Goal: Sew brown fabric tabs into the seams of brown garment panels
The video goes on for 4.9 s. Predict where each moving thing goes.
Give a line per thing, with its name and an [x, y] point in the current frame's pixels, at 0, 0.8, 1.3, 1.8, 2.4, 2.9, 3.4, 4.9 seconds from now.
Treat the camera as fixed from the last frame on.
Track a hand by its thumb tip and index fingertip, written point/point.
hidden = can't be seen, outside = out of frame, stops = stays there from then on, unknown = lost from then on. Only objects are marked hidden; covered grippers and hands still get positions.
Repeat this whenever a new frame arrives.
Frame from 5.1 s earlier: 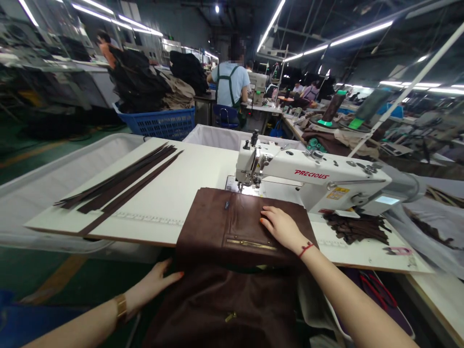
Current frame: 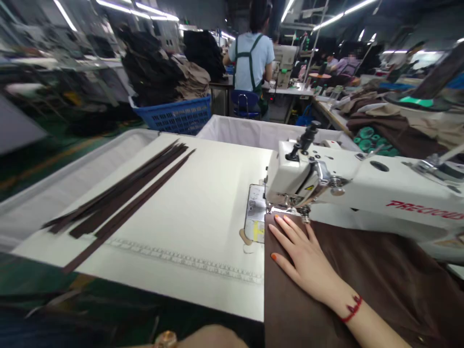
brown garment panel with zipper: [355, 295] [349, 299] [362, 334] outside [356, 308] [349, 287] [346, 284] [345, 339]
long brown fabric strip: [144, 197] [149, 193] [225, 302] [231, 327] [268, 281] [269, 262] [269, 261] [266, 315]
left hand: [237, 345]/[244, 328] [156, 197]/[164, 189] [208, 271]/[228, 245] [212, 306]/[243, 277] [256, 245]/[272, 241] [252, 240]/[271, 235] [253, 238]/[271, 233] [259, 291]/[274, 280]
right hand: [276, 253]/[270, 227] [275, 253]/[270, 227] [275, 255]/[270, 228] [276, 256]/[270, 229] [277, 261]/[271, 230] [277, 262]/[271, 229] [277, 261]/[271, 228] [283, 279]/[277, 242]

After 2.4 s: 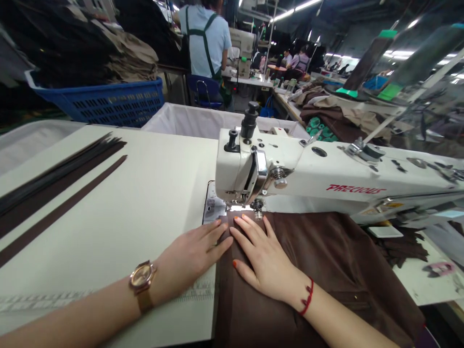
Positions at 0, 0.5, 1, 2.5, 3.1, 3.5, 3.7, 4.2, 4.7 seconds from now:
brown garment panel with zipper: [308, 290] [302, 271] [300, 269] [299, 324] outside outside outside outside outside
long brown fabric strip: [225, 290] [227, 266] [227, 266] [223, 330] outside outside outside outside outside
left hand: [213, 249]/[232, 241] [210, 244]/[231, 233] [212, 241]/[231, 232] [218, 302]/[234, 283] outside/[229, 333] outside/[229, 343] outside/[232, 344] outside outside
right hand: [237, 261]/[231, 229] [238, 261]/[231, 228] [239, 260]/[231, 227] [244, 279]/[237, 241] [260, 311]/[254, 263] unknown

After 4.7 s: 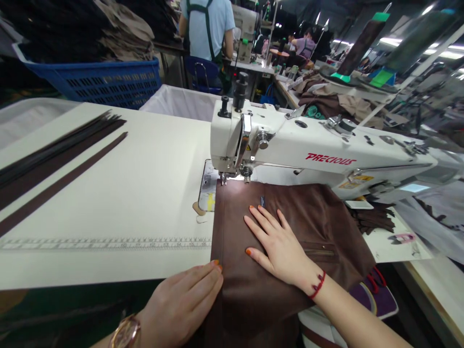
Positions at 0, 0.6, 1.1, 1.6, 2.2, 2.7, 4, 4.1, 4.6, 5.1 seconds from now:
brown garment panel with zipper: [276, 276] [268, 255] [260, 241] [253, 224] [249, 217] [255, 256] [198, 252] [198, 255] [190, 261] [189, 261]
long brown fabric strip: [216, 273] [216, 249] [220, 234] [223, 208] [222, 199] [217, 205] [217, 203] [218, 204] [216, 208] [218, 209]
left hand: [212, 296]/[226, 281] [212, 249]/[223, 241] [216, 222]/[225, 219] [217, 202]/[225, 202] [217, 199]/[225, 194] [211, 269]/[209, 272] unknown

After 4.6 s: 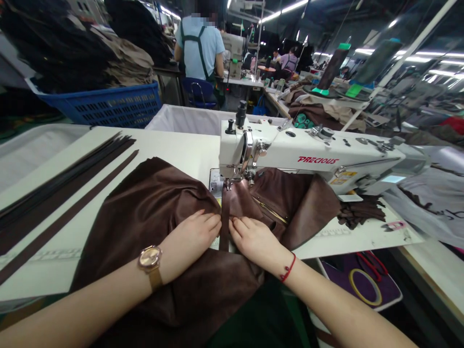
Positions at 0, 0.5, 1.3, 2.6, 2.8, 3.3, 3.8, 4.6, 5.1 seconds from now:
brown garment panel with zipper: [207, 259] [206, 258] [204, 250] [198, 239] [200, 240] [207, 225] [206, 229] [208, 220] [205, 226]
long brown fabric strip: [225, 211] [226, 211] [229, 208] [226, 200] [228, 201] [227, 215] stops
left hand: [210, 231]/[223, 228] [218, 227]/[223, 225] [224, 220]/[230, 222] [225, 216]/[233, 213] [228, 217]/[231, 215] [212, 243]/[225, 230] [219, 250]/[225, 232] [213, 232]/[222, 230] [215, 255]/[224, 234]
right hand: [236, 233]/[228, 222] [233, 229]/[229, 225] [240, 222]/[231, 222] [231, 213]/[233, 216] [227, 214]/[235, 218] [235, 241]/[234, 242] [237, 248]/[230, 240] [234, 250]/[228, 240] [240, 248]/[228, 234]

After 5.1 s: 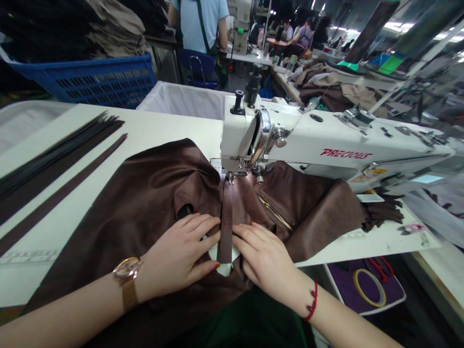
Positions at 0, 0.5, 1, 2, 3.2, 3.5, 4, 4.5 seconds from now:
brown garment panel with zipper: [203, 227] [196, 229] [195, 228] [194, 226] [205, 221] [209, 217] [210, 209] [206, 200]
long brown fabric strip: [226, 217] [229, 197] [228, 205] [228, 207] [231, 217] [231, 217] [230, 212] [230, 200]
left hand: [215, 260]/[225, 236] [219, 265]/[228, 234] [217, 263]/[228, 234] [218, 262]/[228, 237] [216, 273]/[233, 235] [217, 269]/[235, 234] [214, 255]/[234, 225] [217, 232]/[233, 205]
right hand: [243, 253]/[230, 237] [236, 212]/[239, 220] [229, 208]/[232, 215] [229, 212]/[236, 220] [253, 248]/[236, 235] [253, 249]/[237, 235] [249, 241]/[235, 225] [248, 219]/[234, 208]

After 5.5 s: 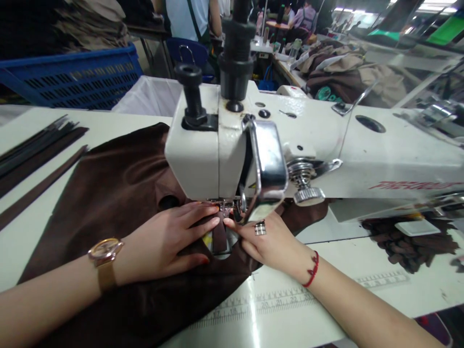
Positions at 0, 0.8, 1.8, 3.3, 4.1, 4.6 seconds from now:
brown garment panel with zipper: [167, 227] [167, 237] [156, 271] [199, 246] stops
long brown fabric strip: [220, 227] [220, 230] [221, 219] stops
left hand: [203, 252]/[222, 221] [202, 250]/[221, 220] [193, 212]/[210, 207] [206, 244]/[221, 218] [208, 236]/[223, 214] [209, 233]/[225, 213]
right hand: [243, 233]/[227, 226] [254, 241]/[243, 223] [229, 232]/[225, 224] [246, 220]/[236, 225] [251, 214]/[245, 227] [255, 217]/[245, 228]

